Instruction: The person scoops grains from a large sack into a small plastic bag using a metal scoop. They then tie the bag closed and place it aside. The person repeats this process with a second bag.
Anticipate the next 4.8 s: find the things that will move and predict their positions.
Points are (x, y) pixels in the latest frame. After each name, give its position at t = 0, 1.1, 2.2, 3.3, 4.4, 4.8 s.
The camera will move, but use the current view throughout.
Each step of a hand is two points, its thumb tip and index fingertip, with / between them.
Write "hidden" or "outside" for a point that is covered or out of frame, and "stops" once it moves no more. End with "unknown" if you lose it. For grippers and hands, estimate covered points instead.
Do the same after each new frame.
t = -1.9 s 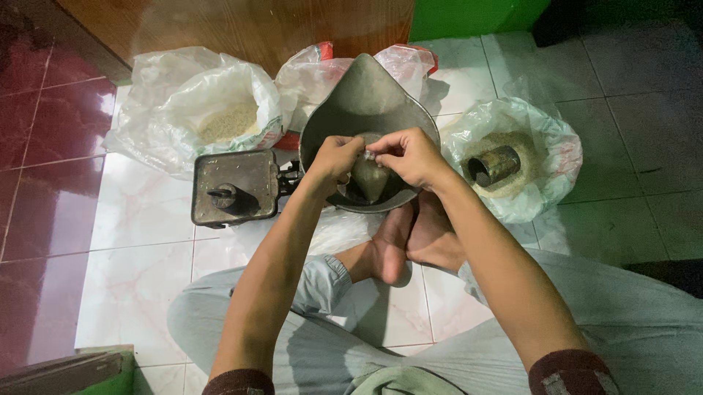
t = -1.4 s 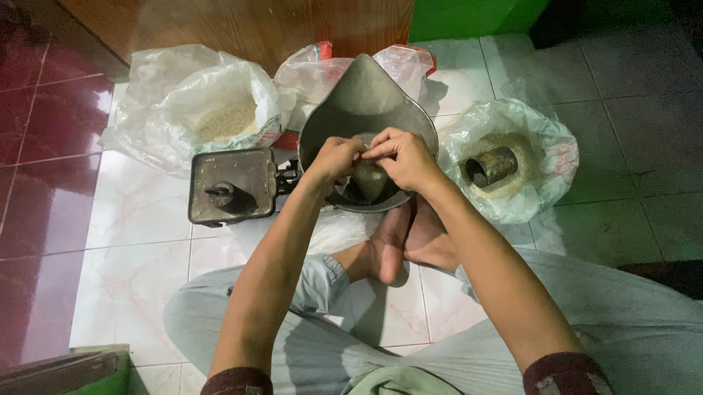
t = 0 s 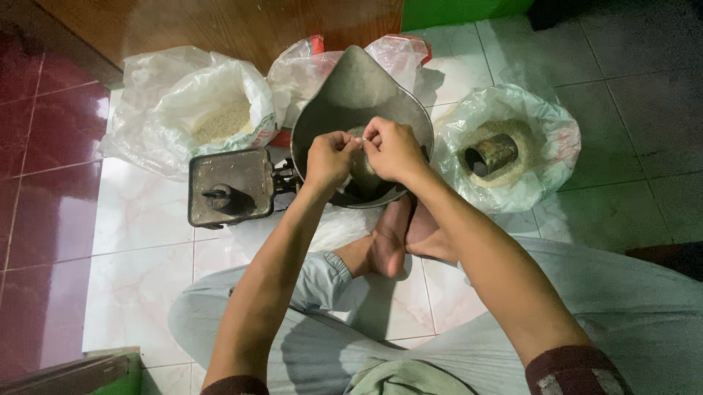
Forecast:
left hand: (357, 138)/(359, 146) (360, 141)/(363, 145) (357, 143)/(361, 143) (362, 144)/(363, 146) (369, 154)/(369, 144) (366, 152)/(369, 145)

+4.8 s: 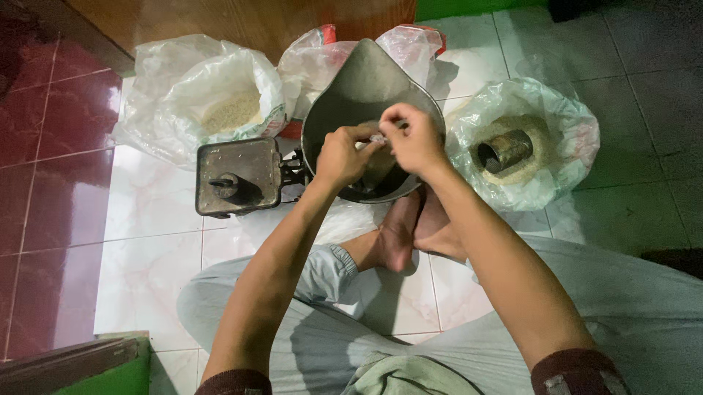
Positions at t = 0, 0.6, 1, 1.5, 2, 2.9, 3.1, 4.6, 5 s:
small grain-filled plastic bag: (377, 163) (370, 165) (369, 165) (367, 164) (364, 159) (370, 158) (373, 157) (268, 117) (256, 112)
left hand: (378, 143)/(381, 136) (367, 133)/(370, 129) (363, 131)/(366, 129) (363, 132)/(366, 129) (357, 124)/(358, 121) (372, 142)/(374, 128) (376, 138)/(376, 128) (241, 115)/(227, 120) (263, 115)/(240, 122)
right hand: (384, 125)/(381, 121) (368, 144)/(366, 132) (370, 143)/(367, 130) (364, 144)/(374, 142) (368, 143)/(372, 131) (376, 132)/(378, 130) (376, 126)/(380, 129) unknown

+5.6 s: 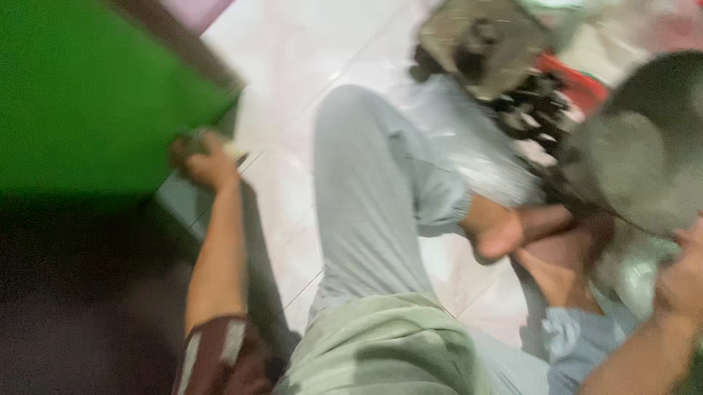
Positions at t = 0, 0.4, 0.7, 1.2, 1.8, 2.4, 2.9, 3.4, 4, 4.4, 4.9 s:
small grain-filled plastic bag: (209, 146) outside stops
left hand: (203, 134)/(181, 139) (192, 182)/(205, 182) (345, 227)/(358, 212) (397, 235)/(384, 240) (419, 279)/(408, 263) (412, 258)/(399, 264) (395, 254)/(381, 250) (410, 254)/(388, 262) (391, 243)/(380, 246) (405, 250)/(386, 243) (397, 244)/(383, 234)
right hand: (672, 257)/(678, 232) (604, 148)/(604, 145) (579, 141)/(580, 137) (429, 243)/(423, 229) (423, 266)/(435, 265) (428, 265)/(446, 272) (428, 266)/(419, 243) (421, 264)/(431, 247) (412, 267)/(410, 237) (429, 247)/(431, 239) (422, 259)/(419, 242)

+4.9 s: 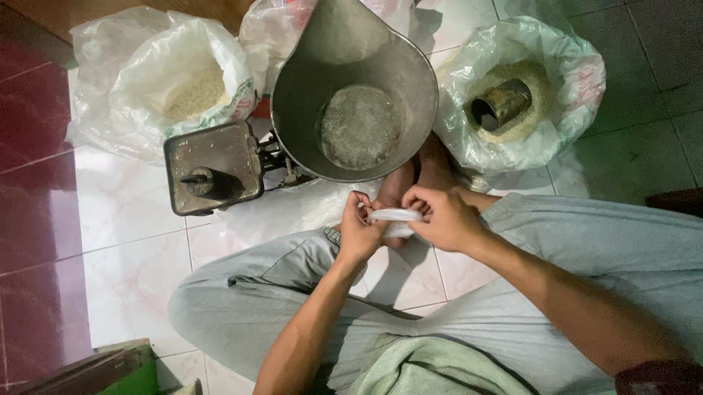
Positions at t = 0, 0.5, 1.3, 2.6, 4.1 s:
small clear plastic bag with rolled rim: (395, 221) (398, 222) (405, 217) (355, 122) (352, 124)
left hand: (386, 212)/(371, 203) (398, 216)/(386, 206) (394, 219)/(404, 212) (339, 130)/(346, 125) (335, 112)/(347, 112)
right hand: (410, 222)/(405, 206) (412, 216)/(404, 219) (421, 211)/(428, 215) (365, 116)/(374, 120) (364, 152)/(363, 114)

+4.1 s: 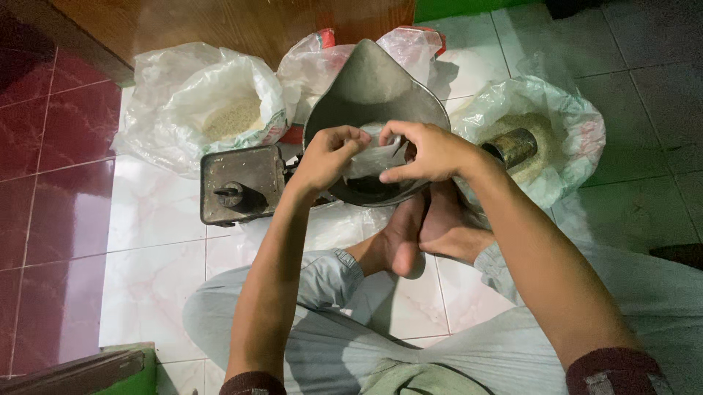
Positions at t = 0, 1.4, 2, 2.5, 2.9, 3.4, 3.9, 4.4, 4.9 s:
small clear plastic bag with rolled rim: (375, 156) (379, 151) (379, 151) (381, 154) (381, 157) (381, 158) (383, 152) (389, 154) (391, 157)
left hand: (360, 145)/(371, 145) (362, 154)/(368, 142) (362, 159)/(367, 150) (359, 164)/(372, 153) (361, 166)/(372, 161) (368, 165)/(373, 164) (370, 161)/(367, 149) (377, 155)/(365, 149) (372, 158)/(367, 152)
right hand: (383, 181)/(384, 148) (390, 147)/(389, 148) (389, 147)/(393, 149) (396, 154)/(393, 154) (398, 159)/(387, 155) (389, 159)/(382, 155) (398, 144)/(390, 138) (510, 113)/(506, 109) (501, 137)/(520, 130)

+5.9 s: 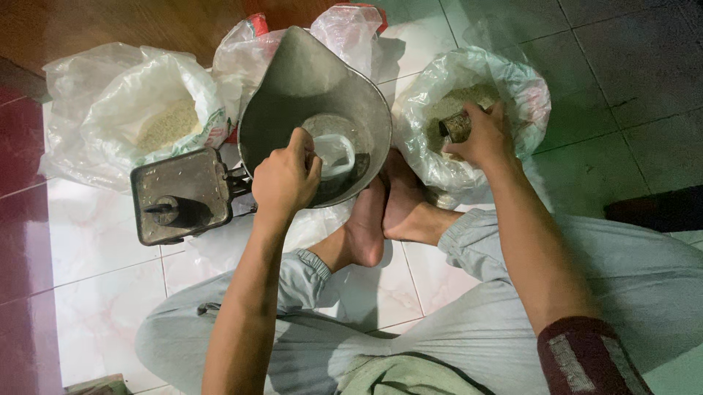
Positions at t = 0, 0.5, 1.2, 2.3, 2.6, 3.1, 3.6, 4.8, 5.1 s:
small clear plastic bag with rolled rim: (333, 155) (333, 156) (333, 153) (328, 161) (336, 158) (334, 165) (336, 173) (335, 165) (335, 163)
cylindrical metal scoop: (459, 127) (456, 131) (466, 101) (335, 134) (348, 117) (486, 93) (469, 115) (463, 117) (465, 106)
left hand: (310, 160)/(306, 151) (310, 161)/(307, 153) (315, 160)/(309, 149) (319, 166)/(313, 150) (321, 167)/(312, 156) (312, 163)/(300, 152) (317, 166)/(307, 167) (310, 165)/(306, 150) (309, 165)/(306, 149)
right hand: (443, 146)/(466, 112) (449, 133)/(470, 118) (476, 98)/(498, 80) (350, 165)/(361, 135) (352, 151)/(387, 122) (482, 103)/(511, 91) (459, 126)/(487, 106) (477, 120)/(495, 111) (474, 103)/(504, 95)

